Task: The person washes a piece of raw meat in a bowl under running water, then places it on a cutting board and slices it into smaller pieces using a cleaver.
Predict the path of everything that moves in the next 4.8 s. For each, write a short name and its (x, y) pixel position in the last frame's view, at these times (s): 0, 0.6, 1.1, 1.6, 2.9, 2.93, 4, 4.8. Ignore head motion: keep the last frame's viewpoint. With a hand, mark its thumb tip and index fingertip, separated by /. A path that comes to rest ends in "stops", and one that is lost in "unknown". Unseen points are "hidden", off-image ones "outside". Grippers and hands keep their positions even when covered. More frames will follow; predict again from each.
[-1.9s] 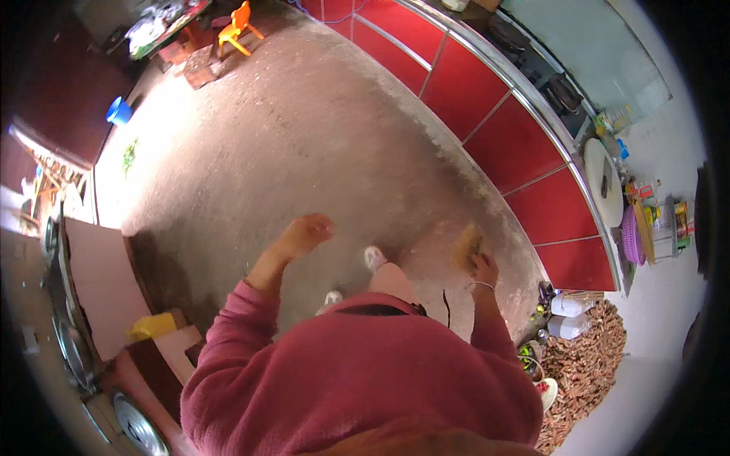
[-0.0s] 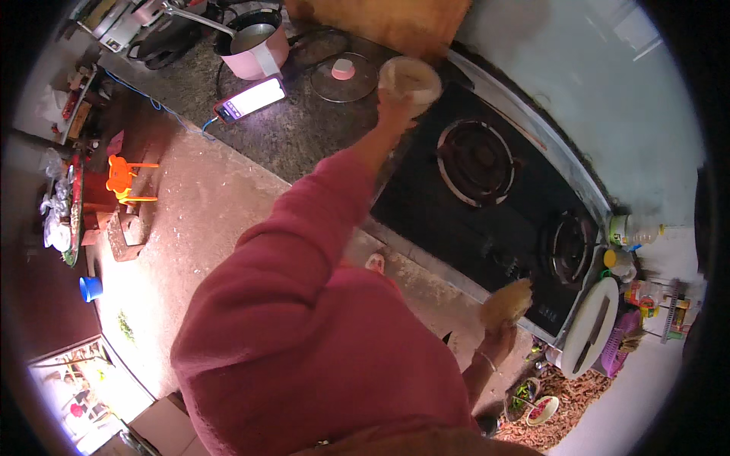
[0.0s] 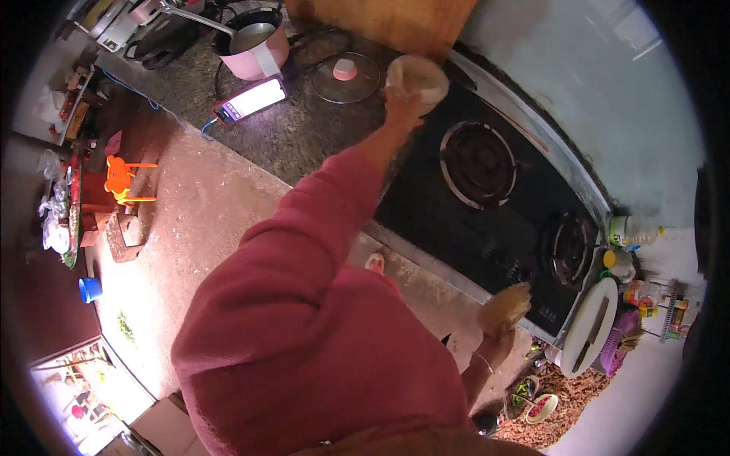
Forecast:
bundle of dried yellow noodles: (504, 308) (495, 286) (498, 304) (510, 291) (442, 422) (443, 424) outside outside
left hand: (418, 94)/(399, 86) (270, 113)/(240, 116) (330, 107)/(306, 93) (421, 181)/(420, 172) (432, 450)/(456, 442) (431, 454)/(454, 446) outside outside
right hand: (504, 327)/(508, 316) (489, 304)/(494, 293) (497, 320)/(500, 309) (509, 314)/(514, 300) outside outside outside outside

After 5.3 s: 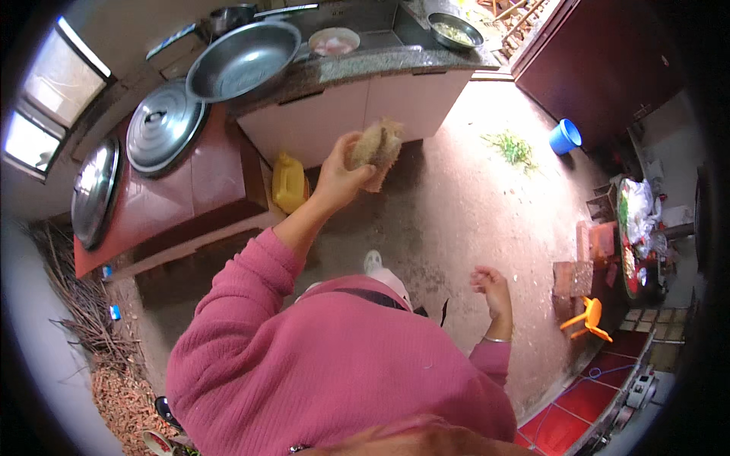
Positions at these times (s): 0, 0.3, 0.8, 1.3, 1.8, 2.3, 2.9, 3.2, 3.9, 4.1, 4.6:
bundle of dried yellow noodles: (378, 150) (359, 69) (381, 18) (321, 34) (246, 80) stops
raw pink meat: (333, 46) (333, 46) (333, 46) (333, 46) (333, 46) (331, 60) (352, 62) stops
left hand: (372, 165)/(362, 135) (362, 81)/(348, 61) (375, 25)/(371, 13) (321, 36)/(312, 21) (278, 43)/(268, 35) (335, 63)/(313, 62) (358, 67)/(362, 61) (353, 69)/(346, 63) (353, 65)/(353, 58) (363, 74)/(357, 66) (354, 71)/(351, 71)
right hand: (479, 272)/(476, 265) (460, 165)/(454, 157) (471, 98)/(467, 95) (423, 56)/(415, 55) (414, 60)/(406, 61) (399, 61)/(393, 60) (376, 59)/(373, 60) (356, 62)/(358, 64) (359, 65)/(357, 69) (363, 79)/(360, 75) (362, 61)/(362, 66)

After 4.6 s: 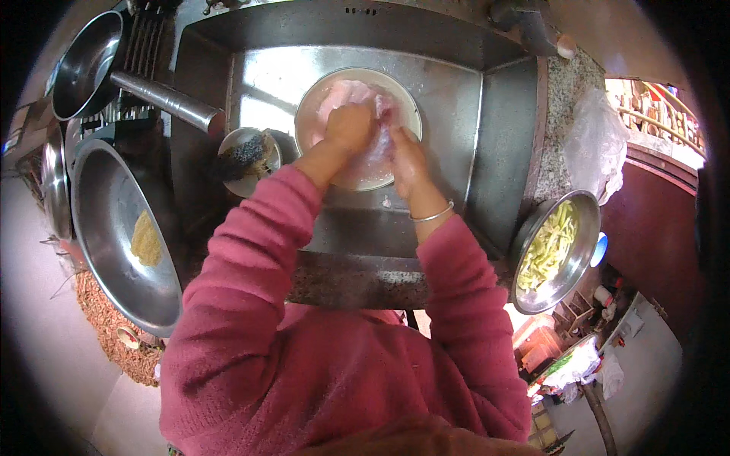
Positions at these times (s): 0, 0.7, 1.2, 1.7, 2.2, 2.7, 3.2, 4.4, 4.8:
raw pink meat: (367, 121) (370, 136) (355, 127) (357, 129) (336, 120) (360, 130) (361, 136) (375, 131) (344, 124)
left hand: (369, 128)/(368, 116) (365, 112)/(372, 100) (374, 141)/(388, 117) (370, 109)/(363, 92) (380, 146)/(384, 126) (368, 122)/(366, 110) (354, 122)/(354, 99) (382, 105)/(382, 96) (365, 147)/(370, 127)
right hand: (389, 126)/(390, 119) (404, 112)/(394, 107) (408, 119)/(405, 114) (412, 148)/(414, 139) (410, 146)/(411, 135) (389, 138)/(390, 129) (359, 165)/(373, 130) (405, 119)/(399, 117) (365, 131)/(372, 113)

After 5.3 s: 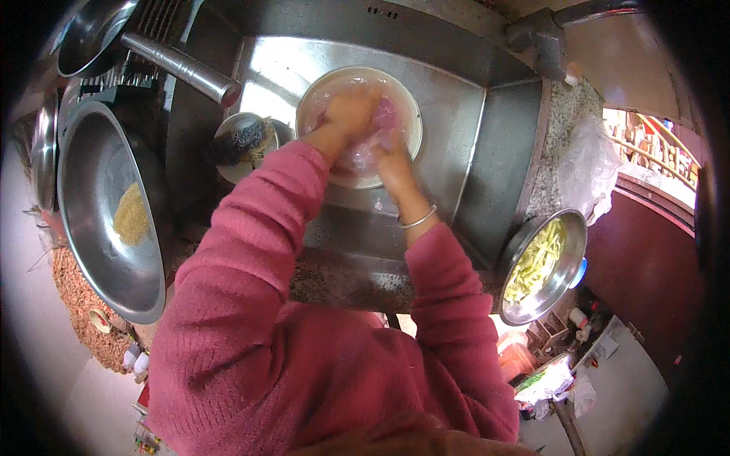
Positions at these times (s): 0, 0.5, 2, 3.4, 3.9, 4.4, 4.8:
raw pink meat: (371, 128) (369, 145) (386, 126) (375, 122) (392, 116) (483, 154) (563, 215)
left hand: (373, 118)/(379, 94) (356, 146)/(363, 123) (399, 117)/(379, 79) (374, 131)/(349, 91) (394, 157)/(386, 115) (442, 226)/(448, 166) (323, 113)/(313, 111)
right hand: (373, 138)/(384, 126) (389, 117)/(381, 119) (397, 110)/(390, 99) (405, 135)/(410, 123) (411, 130)/(393, 118) (523, 169)/(487, 150) (594, 246)/(565, 199)

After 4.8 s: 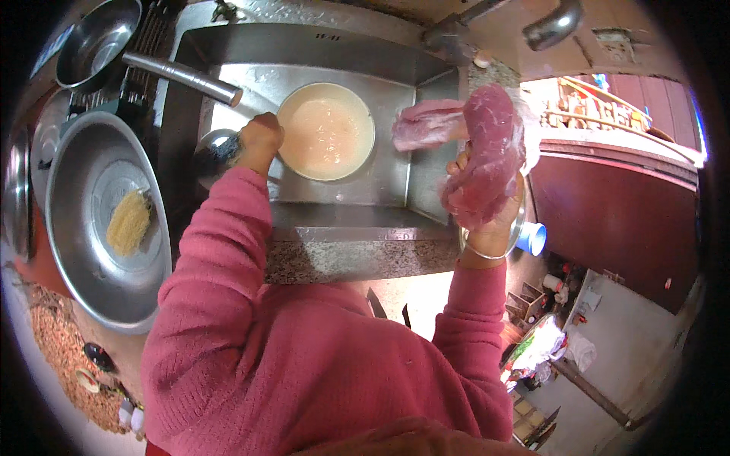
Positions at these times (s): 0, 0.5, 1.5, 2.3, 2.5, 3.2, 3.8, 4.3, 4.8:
raw pink meat: (482, 150) (502, 182) (383, 139) (351, 129) (351, 129) (351, 129) (351, 129) (358, 128) (351, 136)
cream-colored bowl: (325, 131) (319, 90) (350, 136) (356, 131) (356, 130) (369, 136) (353, 128) (354, 134) (354, 134)
faucet lever handle: (460, 50) (460, 50) (460, 50) (445, 47) (447, 48) stops
left hand: (282, 125)/(273, 125) (330, 90)/(326, 86) (309, 122)/(300, 119) (319, 121)/(309, 109) (312, 123)/(305, 114) (369, 150)/(372, 138) (338, 143)/(318, 119) (359, 142)/(361, 114) (333, 168)/(349, 153)
right hand: (516, 165)/(482, 140) (540, 202)/(505, 169) (409, 139)/(395, 127) (432, 60)/(453, 30) (436, 66)/(448, 41) (377, 155)/(367, 147) (439, 209)/(430, 186) (422, 219)/(416, 208) (412, 214)/(405, 199)

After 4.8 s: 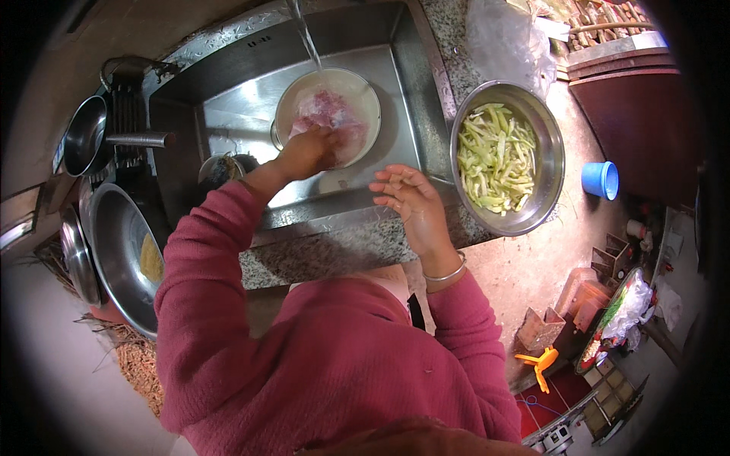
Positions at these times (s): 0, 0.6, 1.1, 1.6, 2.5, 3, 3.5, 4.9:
raw pink meat: (327, 121) (326, 128) (340, 120) (330, 118) (338, 127) (341, 127) (346, 124) (337, 116)
left hand: (328, 158)/(337, 137) (347, 119)/(354, 104) (333, 143)/(336, 117) (318, 143)/(334, 127) (327, 144)/(340, 132) (328, 128)/(329, 106) (327, 140)/(329, 111) (354, 102)/(346, 91)
right hand: (399, 184)/(389, 169) (397, 188)/(387, 179) (387, 182)/(380, 174) (384, 175)/(374, 168) (377, 172)/(371, 166) (381, 162)/(373, 156) (358, 108)/(365, 98) (375, 105)/(380, 97)

